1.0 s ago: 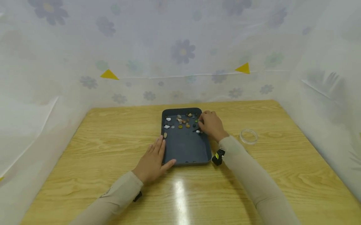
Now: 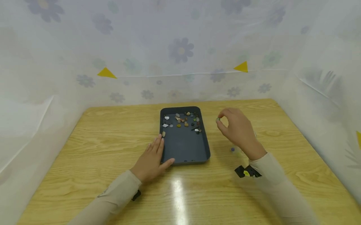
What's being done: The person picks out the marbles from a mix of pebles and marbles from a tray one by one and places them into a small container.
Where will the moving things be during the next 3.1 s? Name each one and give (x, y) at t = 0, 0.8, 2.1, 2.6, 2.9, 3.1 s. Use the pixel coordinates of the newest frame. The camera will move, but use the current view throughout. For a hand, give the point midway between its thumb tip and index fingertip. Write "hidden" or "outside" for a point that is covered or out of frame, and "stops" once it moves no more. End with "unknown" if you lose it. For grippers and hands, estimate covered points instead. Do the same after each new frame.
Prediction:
pale green glass marble: (218, 119) (247, 132) hidden hidden hidden hidden
right hand: (219, 121) (249, 134) (248, 134) (245, 125) (223, 116) (210, 112)

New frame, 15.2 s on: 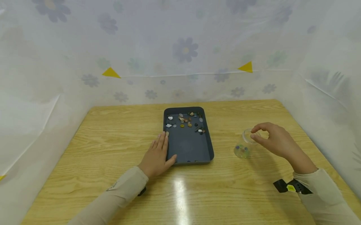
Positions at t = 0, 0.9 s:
right hand: (252, 134) (217, 110)

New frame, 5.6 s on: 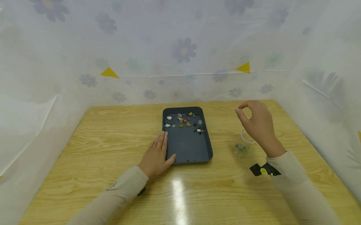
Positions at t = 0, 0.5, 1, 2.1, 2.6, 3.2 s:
clear greenish glass marble: (237, 109) (251, 127) (250, 131) hidden hidden hidden
right hand: (239, 109) (253, 128) (251, 134) (252, 129) (233, 112) (206, 104)

